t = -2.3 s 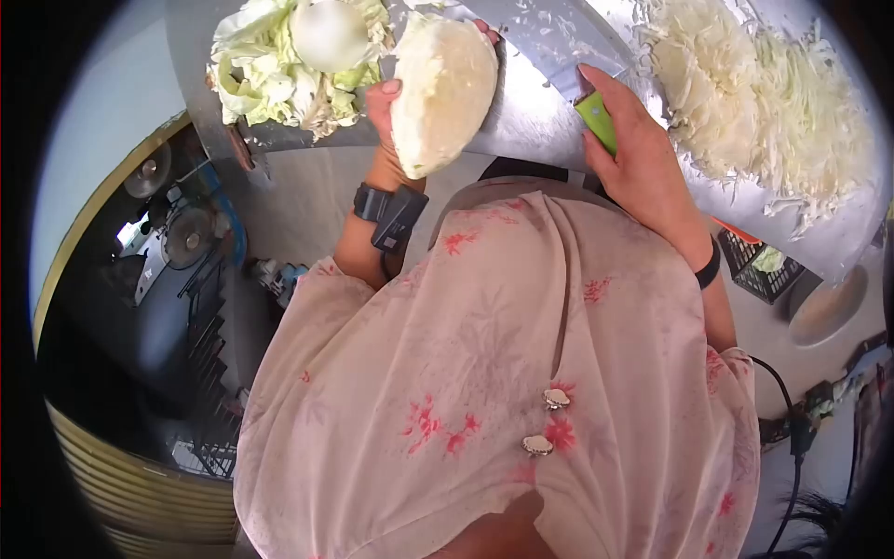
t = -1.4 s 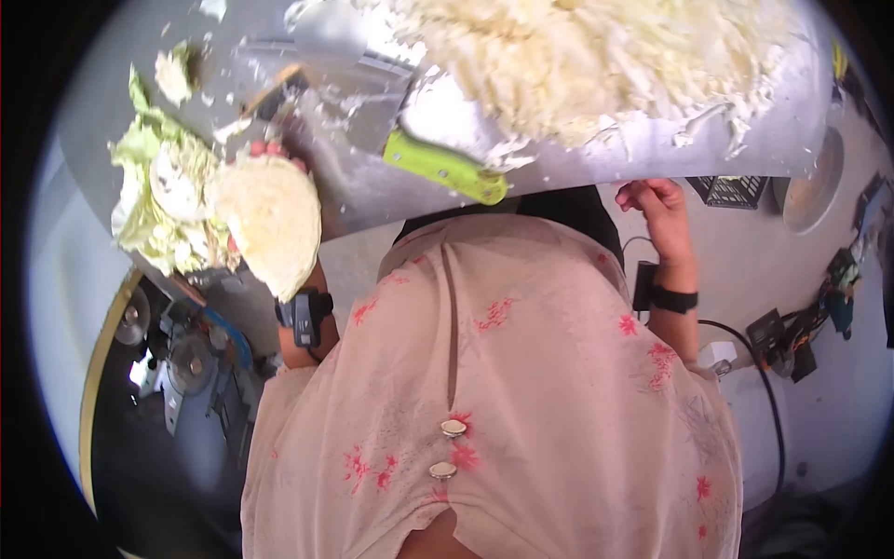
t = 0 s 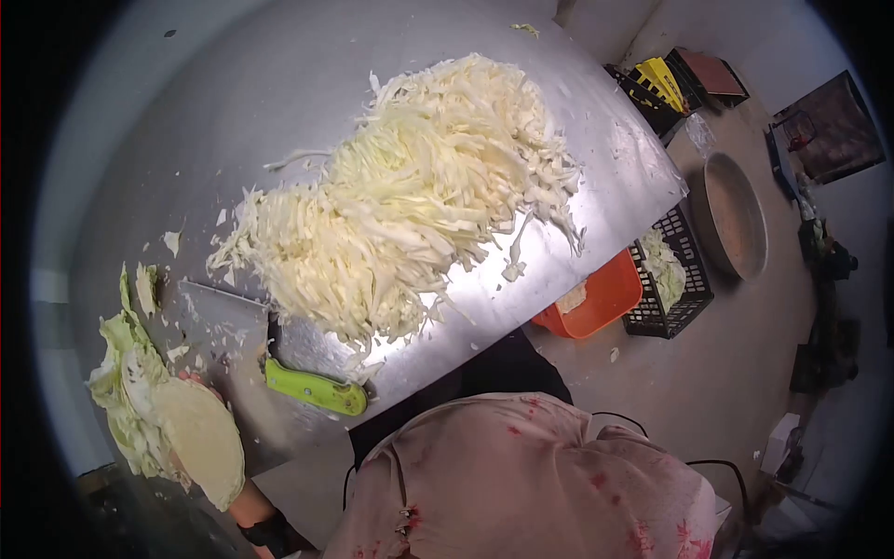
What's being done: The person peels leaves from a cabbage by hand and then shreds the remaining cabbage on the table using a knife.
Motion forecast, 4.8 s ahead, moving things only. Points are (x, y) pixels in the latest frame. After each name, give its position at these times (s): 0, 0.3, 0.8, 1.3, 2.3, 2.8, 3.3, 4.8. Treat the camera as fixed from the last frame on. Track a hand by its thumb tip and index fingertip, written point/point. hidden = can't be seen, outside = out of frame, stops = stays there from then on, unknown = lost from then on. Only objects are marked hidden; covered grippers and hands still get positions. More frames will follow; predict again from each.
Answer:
large cabbage wedge: (203, 439) (200, 442) (205, 452) (210, 452) (216, 452) (219, 459) (225, 454) (221, 447)
left hand: (172, 439)/(172, 377) (176, 459)/(171, 389) (192, 451)/(165, 406) (196, 453)/(165, 404) (202, 470)/(162, 410) (209, 477)/(163, 416) (216, 479)/(163, 417) (207, 468)/(165, 411)
right hand: (568, 428)/(568, 423) (605, 418)/(603, 409) (363, 533)/(327, 517) (701, 291)/(709, 293) (216, 434)/(197, 394) (217, 442)/(206, 409) (211, 429)/(206, 383) (213, 406)/(201, 365)

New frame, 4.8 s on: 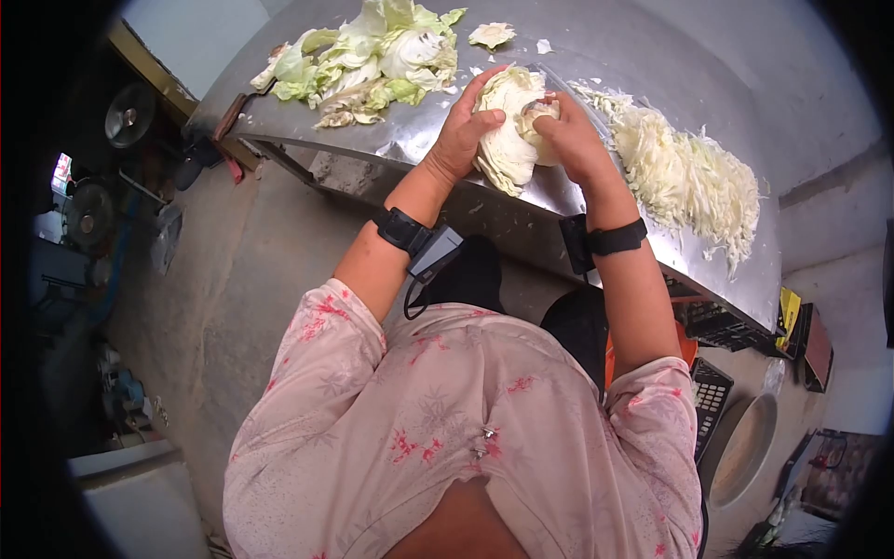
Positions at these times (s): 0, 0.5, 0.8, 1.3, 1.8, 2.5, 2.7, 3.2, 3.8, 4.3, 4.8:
green-handled cleaver: (587, 123) (587, 123) (587, 123) (587, 123) (587, 123) (587, 123) (587, 123) (580, 125) (579, 115) (672, 113) (635, 194)
large cabbage wedge: (506, 129) (501, 128) (483, 113) (463, 89) (463, 103) stops
small pale cabbage heart: (539, 131) (539, 136) (538, 142) (543, 145) (543, 144) (546, 138) (545, 137) (534, 143) (540, 152) (544, 156) (535, 153)
left hand: (504, 114)/(510, 71) (494, 111)/(502, 70) (462, 97)/(489, 77) (465, 71)/(464, 35) (468, 44)/(467, 30) (540, 167)/(542, 132) (543, 164)/(542, 129) (539, 159)/(547, 122) (540, 165)/(540, 145) (541, 164)/(545, 143) (536, 160)/(536, 140)
right hand: (531, 115)/(534, 99) (537, 128)/(537, 106) (551, 139)/(548, 114) (558, 149)/(558, 118) (555, 147)/(558, 117) (551, 143)/(560, 115) (549, 145)/(558, 114) (602, 176)/(612, 134) (603, 171)/(616, 157) (664, 181)/(658, 162) (660, 266)/(652, 244)

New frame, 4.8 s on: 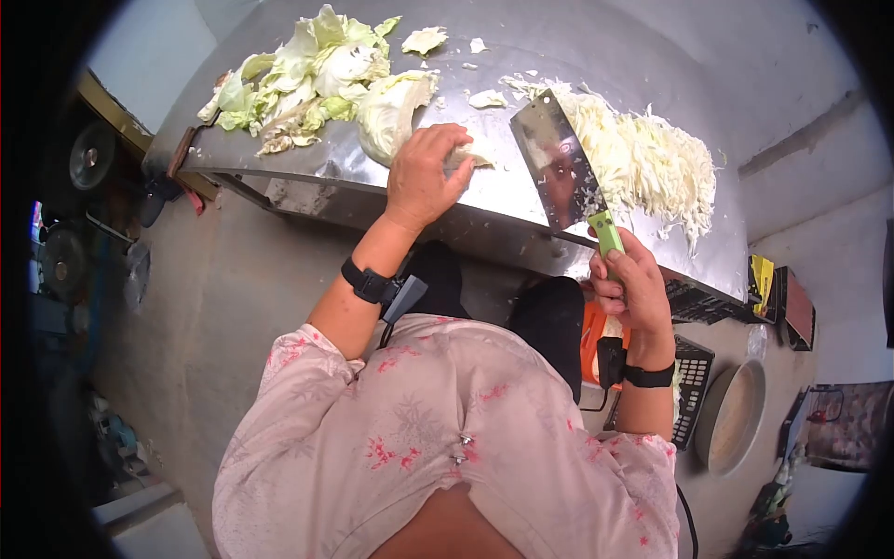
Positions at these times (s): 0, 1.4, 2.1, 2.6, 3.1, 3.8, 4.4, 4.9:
green-handled cleaver: (570, 182) (554, 125) (549, 150) (539, 148) (522, 144) (559, 154) (571, 145) (539, 153)
small pale cabbage heart: (467, 154) (481, 153) (498, 160) (497, 162) (496, 164) (537, 187) (531, 177) (526, 173)
left hand: (468, 161)/(466, 141) (477, 150)/(480, 137) (494, 158)/(502, 141) (492, 157)/(502, 144) (494, 160)/(502, 148) (522, 197)/(544, 177) (519, 186)/(538, 173) (521, 182)/(537, 170)
right hand: (607, 252)/(597, 230) (548, 202)/(560, 178) (556, 223)/(560, 183) (552, 208)/(549, 181) (541, 190)/(544, 174) (580, 200)/(578, 188) (584, 194)/(590, 183) (568, 197)/(578, 191)

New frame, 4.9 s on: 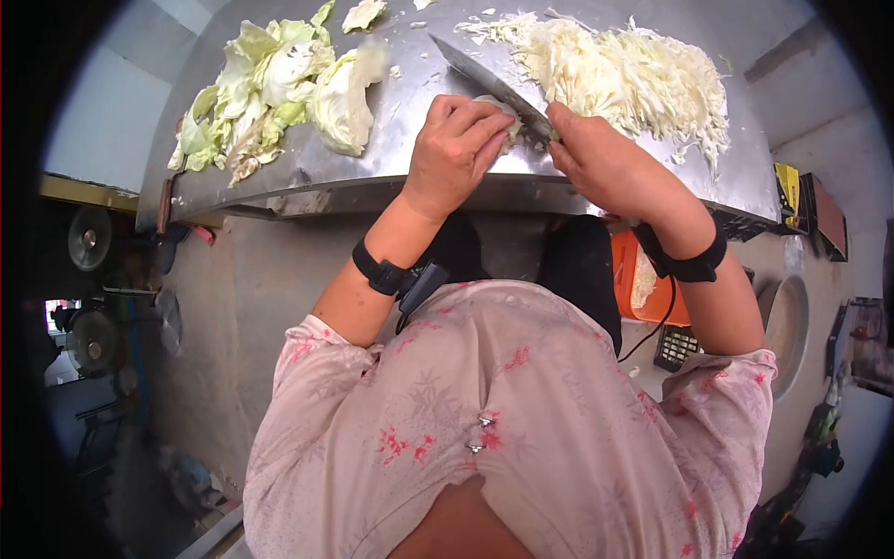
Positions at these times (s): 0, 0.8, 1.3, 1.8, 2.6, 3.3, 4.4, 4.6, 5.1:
green-handled cleaver: (506, 98) (509, 77) (501, 99) (507, 96) (521, 89) (514, 91) (497, 97) (498, 95) (514, 75)
right hand: (554, 140)/(565, 130) (556, 126)/(567, 117) (537, 146)/(548, 135) (554, 141)/(564, 133) (565, 137)/(577, 134) (548, 139)/(561, 136) (535, 141)/(548, 136) (537, 136)/(546, 136) (538, 124)/(552, 123)

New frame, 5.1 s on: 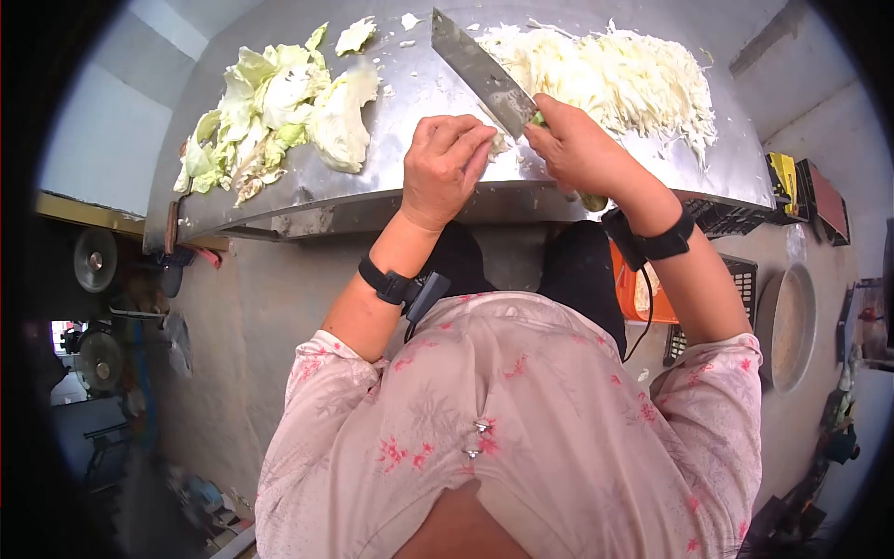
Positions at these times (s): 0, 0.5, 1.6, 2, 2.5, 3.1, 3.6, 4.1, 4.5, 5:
green-handled cleaver: (497, 87) (494, 105) (474, 100) (496, 91) (498, 89) (483, 100) (466, 105) (494, 81) (484, 93) (483, 96)
right hand: (523, 131)/(537, 129) (538, 149)/(546, 149) (520, 139)/(525, 140) (531, 142)/(547, 140) (546, 119)/(551, 128) (536, 136)/(547, 136) (513, 145)/(524, 137) (528, 132)/(542, 137) (529, 141)/(538, 137) (535, 138)/(540, 143)

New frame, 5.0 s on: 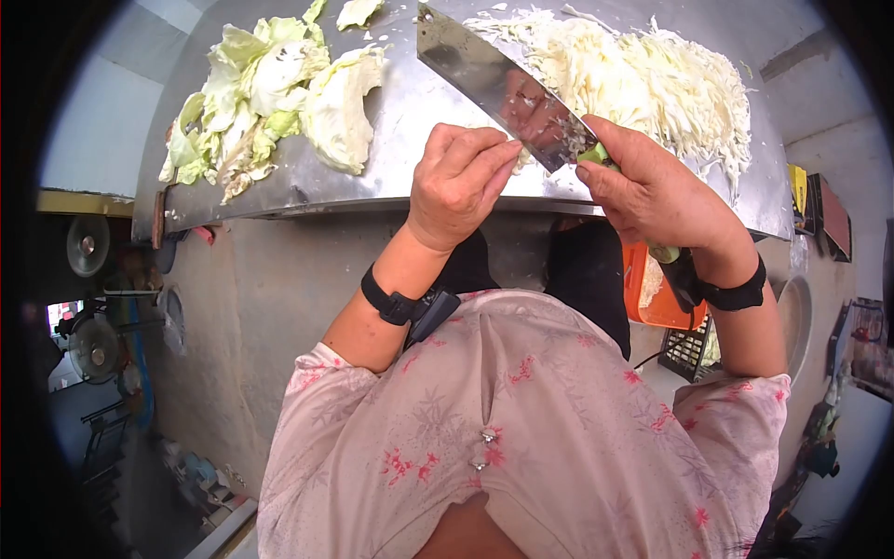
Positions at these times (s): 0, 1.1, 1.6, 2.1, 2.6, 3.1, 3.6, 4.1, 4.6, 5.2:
green-handled cleaver: (520, 103) (491, 97) (517, 97) (521, 95) (524, 93) (508, 104) (498, 112) (495, 115) (505, 99) (499, 114)
small pale cabbage heart: (518, 158) (511, 162) (494, 147) (487, 149) (487, 149) (495, 147) (497, 155) stops
left hand: (504, 159)/(518, 145) (504, 156)/(513, 148) (475, 129)/(466, 121) (417, 117)/(427, 96) (439, 145)/(452, 125) (491, 159)/(496, 150) (490, 160)/(494, 152) stops
right hand: (579, 165)/(582, 169) (525, 153)/(534, 149) (541, 155)/(554, 154) (545, 158)/(554, 152) (542, 163)/(553, 156) (546, 187)/(560, 172) (542, 192)/(563, 179) (542, 174)/(557, 177) (533, 152)/(544, 157) (539, 185)/(556, 179)

